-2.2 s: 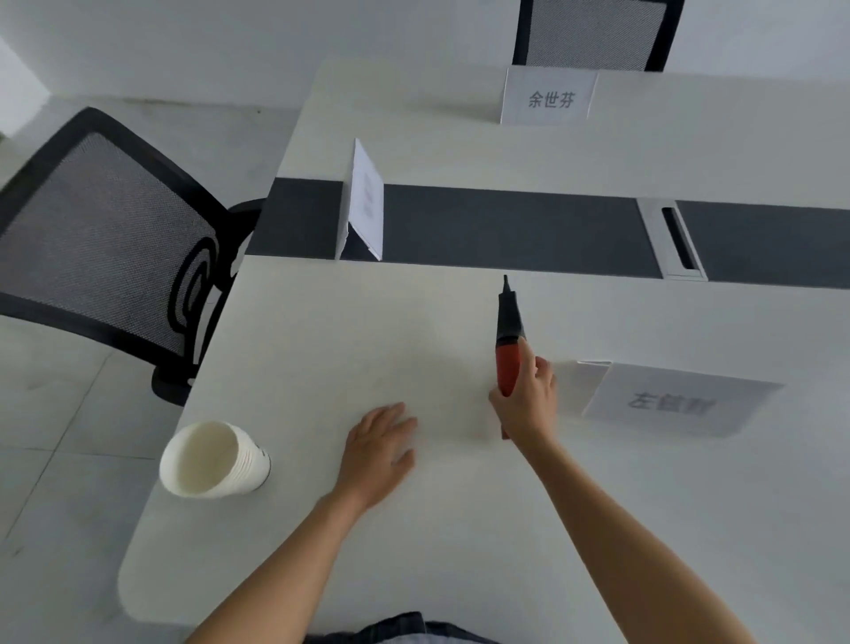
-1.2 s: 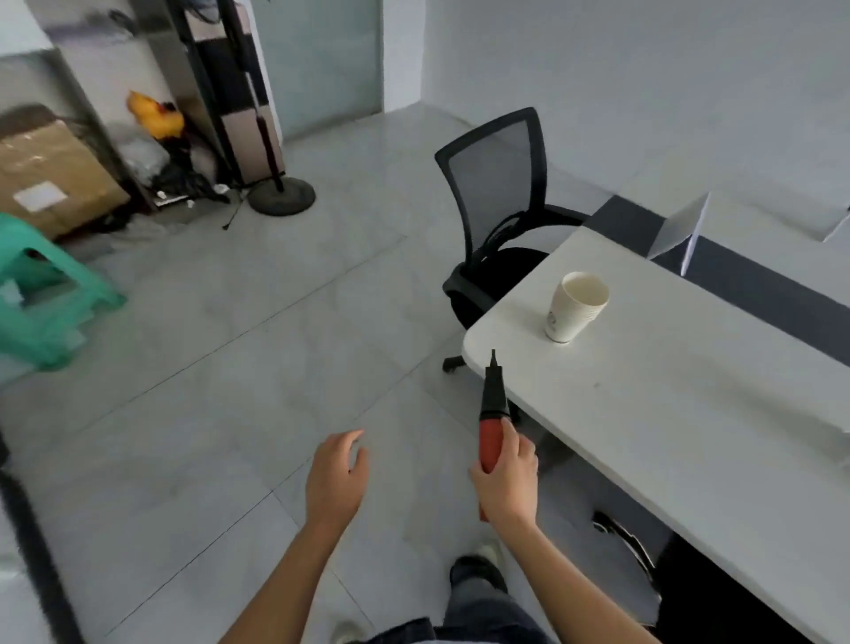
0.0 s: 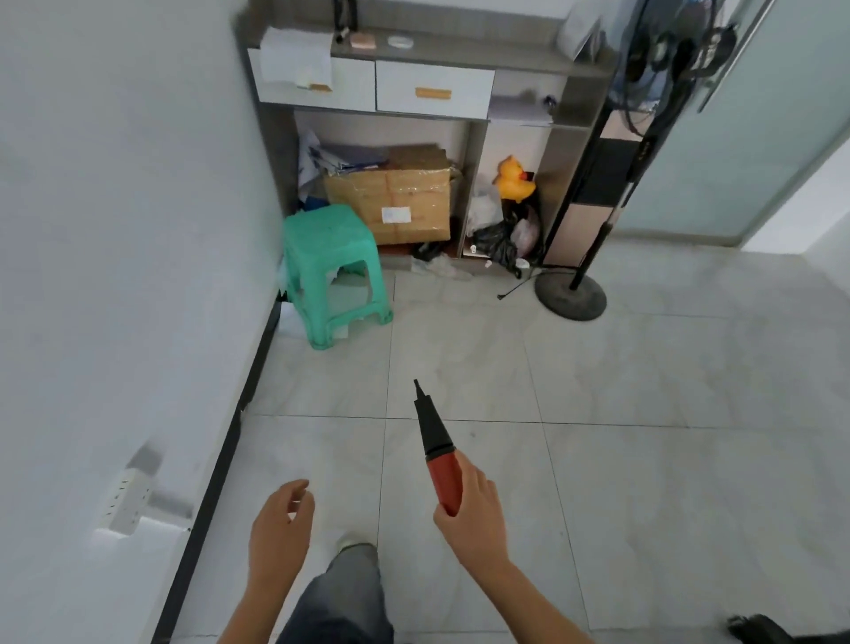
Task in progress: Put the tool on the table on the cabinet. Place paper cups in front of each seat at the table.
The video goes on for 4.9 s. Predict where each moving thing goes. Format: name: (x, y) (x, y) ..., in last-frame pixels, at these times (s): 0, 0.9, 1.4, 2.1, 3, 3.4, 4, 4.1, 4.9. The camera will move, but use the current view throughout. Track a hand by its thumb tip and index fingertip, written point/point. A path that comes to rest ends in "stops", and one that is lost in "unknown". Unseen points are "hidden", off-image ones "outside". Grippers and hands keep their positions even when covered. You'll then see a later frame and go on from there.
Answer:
red and black hand pump: (441, 458) (443, 243) (449, 157) (441, 45) (396, 36) (410, 34) (410, 34) (410, 34) hidden
left hand: (305, 493)/(307, 481) (363, 224)/(364, 226) (390, 161)/(390, 163) (387, 45)/(384, 50) (392, 53)/(387, 60) (393, 45)/(388, 54) (444, 136)/(446, 142) (446, 140)/(447, 147) (599, 271)/(594, 266)
right hand: (437, 499)/(455, 444) (441, 246)/(453, 225) (457, 156)/(460, 138) (451, 50)/(447, 30) (410, 33)/(404, 14) (437, 45)/(440, 33) (492, 149)/(502, 154) (504, 158)/(514, 162) (598, 324)/(607, 340)

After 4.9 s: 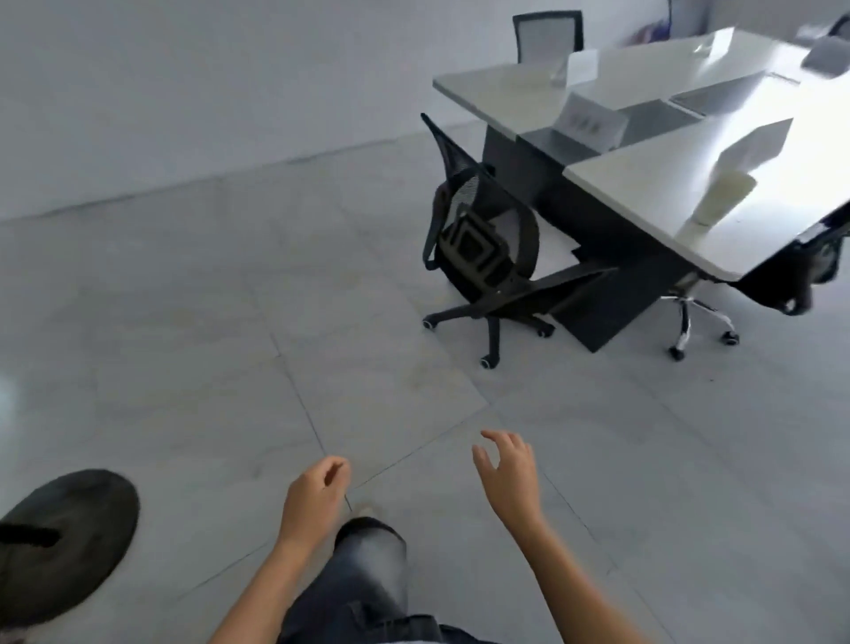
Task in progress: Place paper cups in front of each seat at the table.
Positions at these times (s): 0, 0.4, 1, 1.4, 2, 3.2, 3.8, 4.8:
stack of white paper cups: (722, 199) (722, 199) (722, 199) (722, 199) (726, 197) (628, 164) (596, 159) (748, 207)
white paper cup: hidden hidden hidden hidden hidden (683, 118) (657, 144) (697, 119)
left hand: (346, 468)/(357, 479) (455, 340)/(459, 352) (626, 287)/(637, 287) (654, 256)/(649, 253) (705, 206)/(688, 187) (662, 142)/(644, 132) (633, 133)/(604, 133) (772, 191)/(778, 179)
right hand: (476, 443)/(481, 428) (567, 360)/(570, 354) (715, 311)/(717, 311) (745, 269)/(741, 270) (741, 190)/(738, 185) (686, 140)/(690, 143) (660, 161)/(654, 159) (769, 210)/(765, 207)

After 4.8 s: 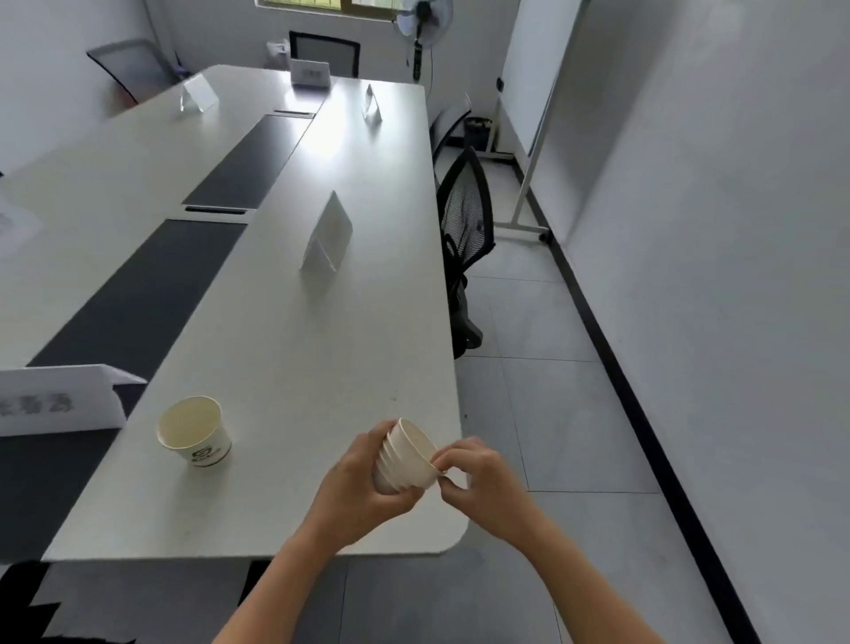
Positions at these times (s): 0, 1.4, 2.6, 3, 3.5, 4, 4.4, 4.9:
stack of white paper cups: (402, 459) (581, 338) (472, 248) (430, 224) (417, 228) (428, 188) (477, 147) (533, 138)
white paper cup: hidden (624, 315) (530, 186) (475, 149) (410, 203) (409, 200) (409, 200) hidden
left hand: (425, 488)/(406, 421) (615, 343)/(596, 323) (496, 215)/(452, 241) (453, 193)/(412, 222) (439, 200)/(401, 223) (449, 174)/(415, 171) (493, 143)/(470, 131) (544, 135)/(527, 125)
right hand: (437, 478)/(427, 470) (622, 321)/(633, 304) (531, 191)/(529, 178) (477, 155)/(473, 139) (415, 210)/(397, 192) (436, 165)/(427, 168) (495, 133)/(486, 141) (545, 126)/(541, 130)

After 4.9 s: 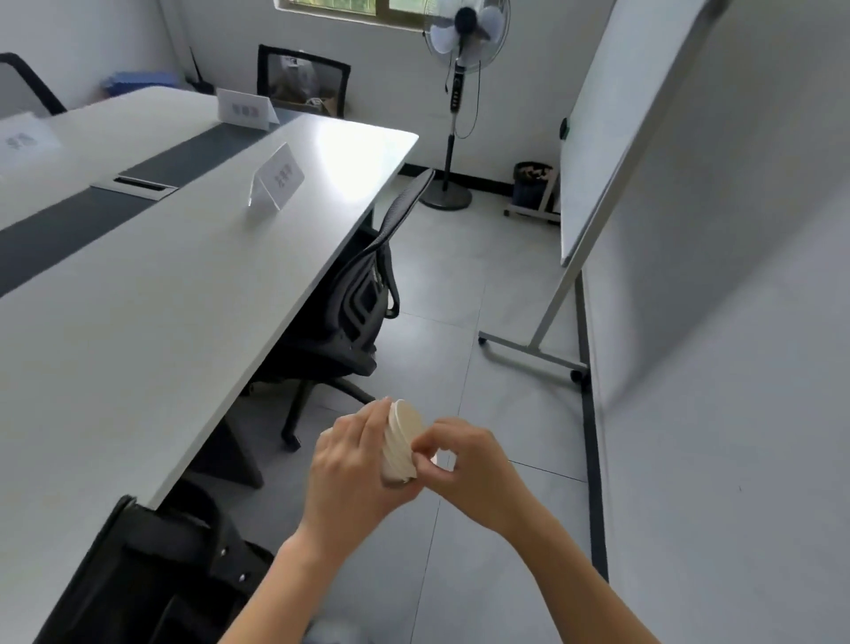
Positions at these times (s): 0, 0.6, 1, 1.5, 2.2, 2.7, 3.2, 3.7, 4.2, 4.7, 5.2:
stack of white paper cups: (401, 442) (427, 276) (444, 226) (489, 188) (369, 146) (340, 167) (333, 170) (397, 114) (457, 117) (450, 107) (450, 86)
white paper cup: hidden hidden hidden (507, 148) (454, 158) (368, 148) (348, 148) (369, 111) hidden hidden hidden
white paper cup: hidden hidden hidden hidden hidden hidden hidden hidden hidden (453, 103) (456, 79)
left hand: (421, 463)/(389, 404) (441, 295)/(423, 264) (456, 245)/(441, 223) (509, 180)/(487, 181) (375, 124)/(350, 143) (352, 150)/(318, 169) (346, 154)/(311, 174) (411, 113)/(386, 110) (468, 112)/(455, 113) (461, 101)/(448, 105) (461, 83)/(453, 86)
right hand: (412, 455)/(405, 456) (434, 278)/(435, 280) (446, 225)/(452, 220) (517, 152)/(515, 155) (455, 157)/(453, 162) (376, 154)/(374, 157) (358, 153)/(348, 149) (405, 113)/(398, 117) (467, 116)/(463, 118) (459, 107)/(462, 106) (457, 79)/(465, 81)

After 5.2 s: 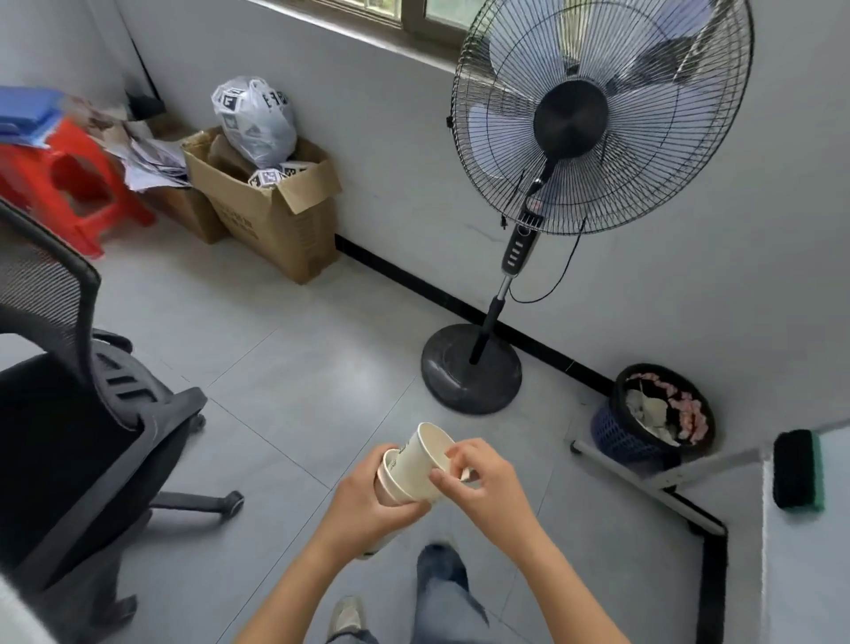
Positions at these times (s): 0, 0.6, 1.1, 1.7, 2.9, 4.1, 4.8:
stack of white paper cups: (389, 494) (384, 354) (221, 222) (119, 157) outside outside outside
white paper cup: (424, 459) (415, 318) (254, 192) (140, 137) outside outside outside
left hand: (434, 506)/(416, 460) (416, 356)/(388, 330) (252, 219)/(224, 210) (149, 152)/(123, 151) outside outside outside
right hand: (425, 470)/(458, 484) (426, 320)/(453, 322) (265, 190)/(278, 193) (142, 128)/(139, 119) outside outside outside

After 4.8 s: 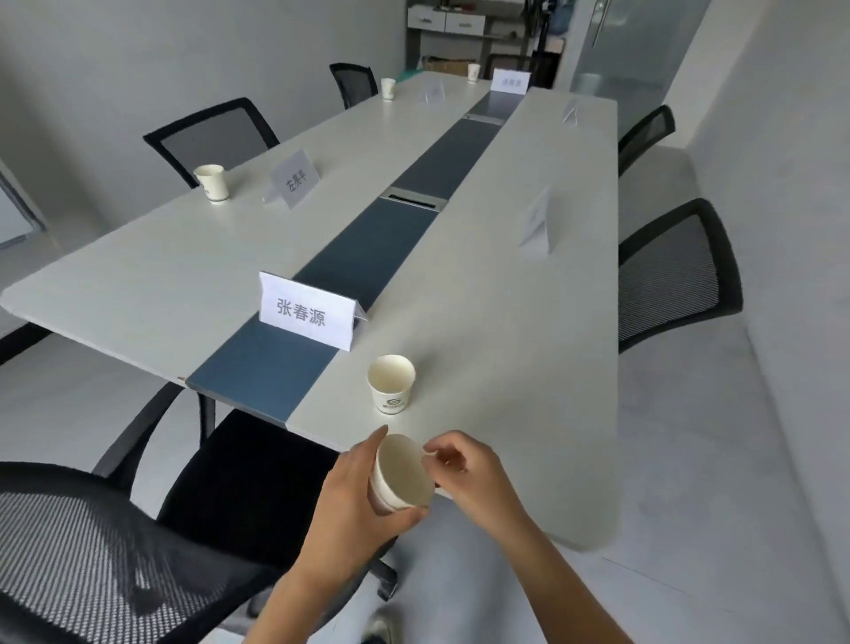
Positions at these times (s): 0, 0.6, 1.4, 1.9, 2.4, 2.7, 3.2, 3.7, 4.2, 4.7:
stack of white paper cups: (398, 477) outside outside outside outside (794, 289) (734, 238) (703, 190) (677, 205) (638, 179)
white paper cup: hidden hidden outside outside outside outside (796, 214) (730, 174) (688, 171) (628, 148)
left hand: (433, 514)/(394, 419) outside/(823, 596) outside outside outside/(826, 332) (813, 286)/(774, 264) (748, 233)/(717, 220) (723, 178)/(676, 186) (674, 203)/(664, 194) (640, 170)/(619, 174)
right hand: (418, 459)/(420, 455) outside outside outside outside outside (771, 233)/(773, 219) (711, 188)/(707, 175) (669, 190)/(656, 179) (610, 169)/(596, 155)

